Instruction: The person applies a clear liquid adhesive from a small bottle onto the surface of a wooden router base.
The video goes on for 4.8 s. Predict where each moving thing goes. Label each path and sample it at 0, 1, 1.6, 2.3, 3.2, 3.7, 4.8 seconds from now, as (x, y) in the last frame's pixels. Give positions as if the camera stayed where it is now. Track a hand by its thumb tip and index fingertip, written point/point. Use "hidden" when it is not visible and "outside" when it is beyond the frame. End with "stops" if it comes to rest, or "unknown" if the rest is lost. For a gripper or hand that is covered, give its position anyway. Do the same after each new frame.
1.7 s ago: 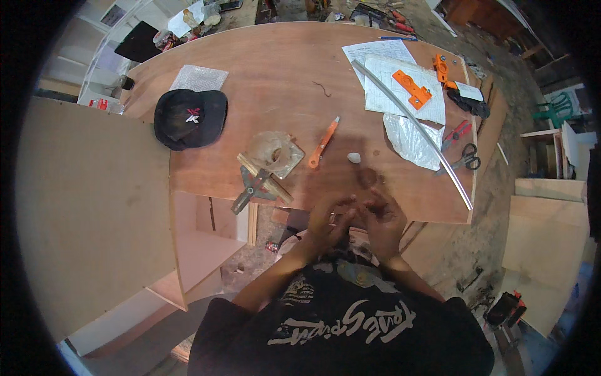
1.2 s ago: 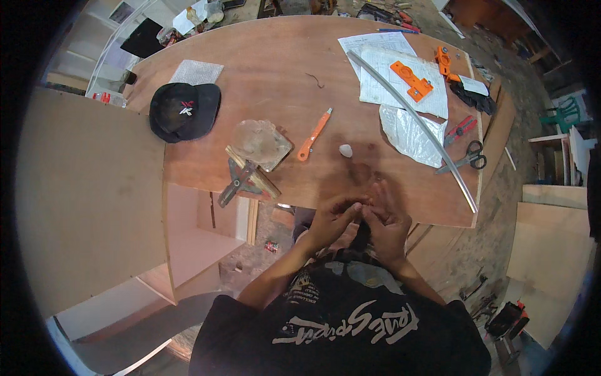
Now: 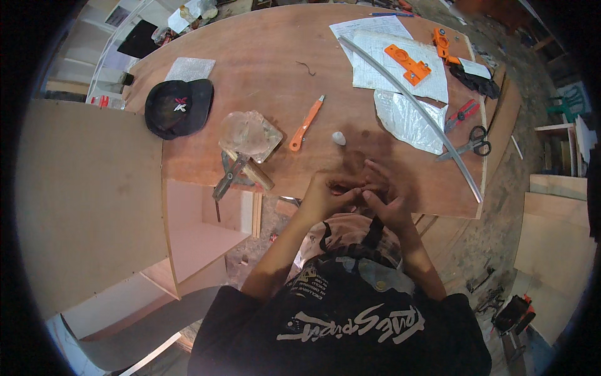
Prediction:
left hand: (358, 191)/(363, 183) (355, 188)/(361, 178) (357, 188)/(359, 179) (357, 186)/(360, 169) (364, 190)/(366, 176) (359, 184)/(360, 178) (360, 175)/(356, 169)
right hand: (367, 193)/(371, 163) (367, 195)/(371, 167) (365, 190)/(374, 161) (366, 190)/(372, 167) (367, 191)/(372, 168) (376, 190)/(376, 164) (379, 193)/(374, 172)

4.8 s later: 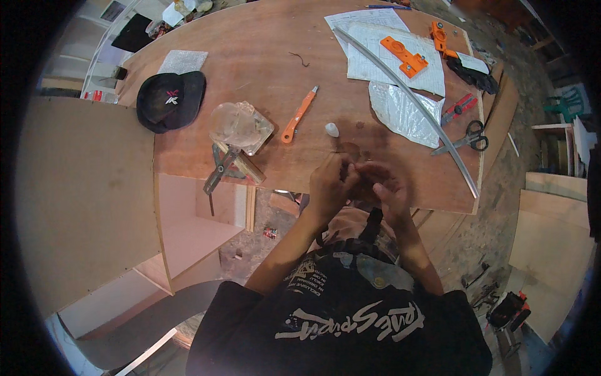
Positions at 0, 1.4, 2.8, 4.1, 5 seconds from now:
left hand: (354, 168)/(349, 162) (355, 168)/(350, 162) (347, 169)/(348, 169) (329, 168)/(324, 169) (323, 160)/(325, 161)
right hand: (373, 187)/(368, 165) (359, 168)/(360, 169) (354, 180)/(353, 177) (334, 175)/(335, 170) (333, 171)/(331, 174)

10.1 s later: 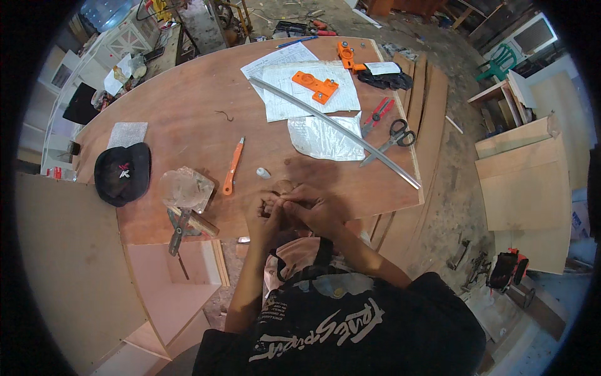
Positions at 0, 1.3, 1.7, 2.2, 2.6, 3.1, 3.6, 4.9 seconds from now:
left hand: (280, 199)/(278, 199) (275, 199)/(280, 198) (281, 207)/(283, 209) (245, 276)/(248, 273) (299, 312)/(322, 307) (312, 313)/(334, 302) (308, 322)/(331, 307) (297, 249)/(294, 244)
right hand: (287, 204)/(285, 199) (315, 218)/(312, 219) (312, 217)/(311, 203) (328, 241)/(319, 237) (321, 241)/(315, 236) (308, 244)/(301, 235) (307, 242)/(297, 235) (291, 246)/(281, 230)

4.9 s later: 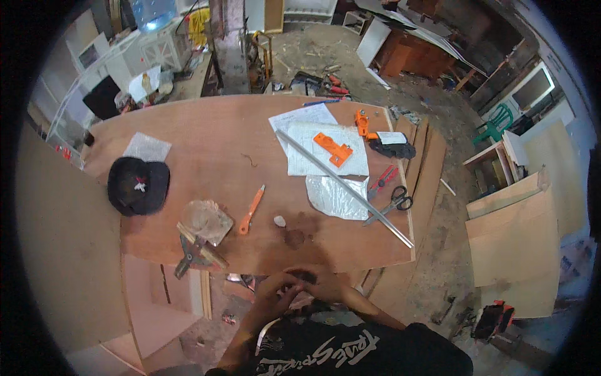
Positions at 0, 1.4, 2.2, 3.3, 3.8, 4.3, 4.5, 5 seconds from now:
left hand: (300, 288)/(298, 284) (314, 240)/(313, 242) (316, 245)/(314, 244) (304, 238)/(305, 240) (308, 241)/(303, 243) (309, 242)/(305, 242) (304, 238)/(303, 240) (298, 234)/(301, 234)
right hand: (294, 286)/(286, 270) (316, 243)/(319, 240) (315, 246)/(321, 244) (309, 243)/(305, 237) (309, 245)/(311, 246) (310, 244)/(311, 246) (309, 245)/(310, 245) (310, 242)/(305, 236)

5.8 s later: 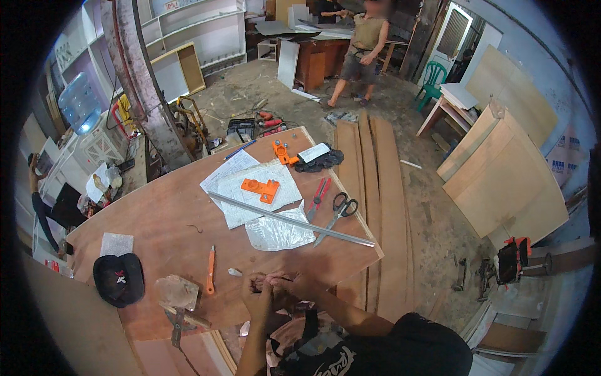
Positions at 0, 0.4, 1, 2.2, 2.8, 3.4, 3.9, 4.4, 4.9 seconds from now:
left hand: (267, 277)/(263, 279) (271, 279)/(267, 280) (275, 279)/(272, 281) (263, 279)/(262, 276) (269, 274)/(263, 266) (266, 276)/(263, 271) (273, 277)/(271, 267) (283, 283)/(273, 268) (149, 342)/(222, 291)
right hand: (273, 284)/(268, 277) (274, 283)/(274, 279) (275, 282)/(277, 279) (274, 282)/(270, 274) (282, 272)/(280, 264) (281, 274)/(280, 265) (285, 270)/(282, 268) (280, 274)/(275, 269) (253, 313)/(248, 295)

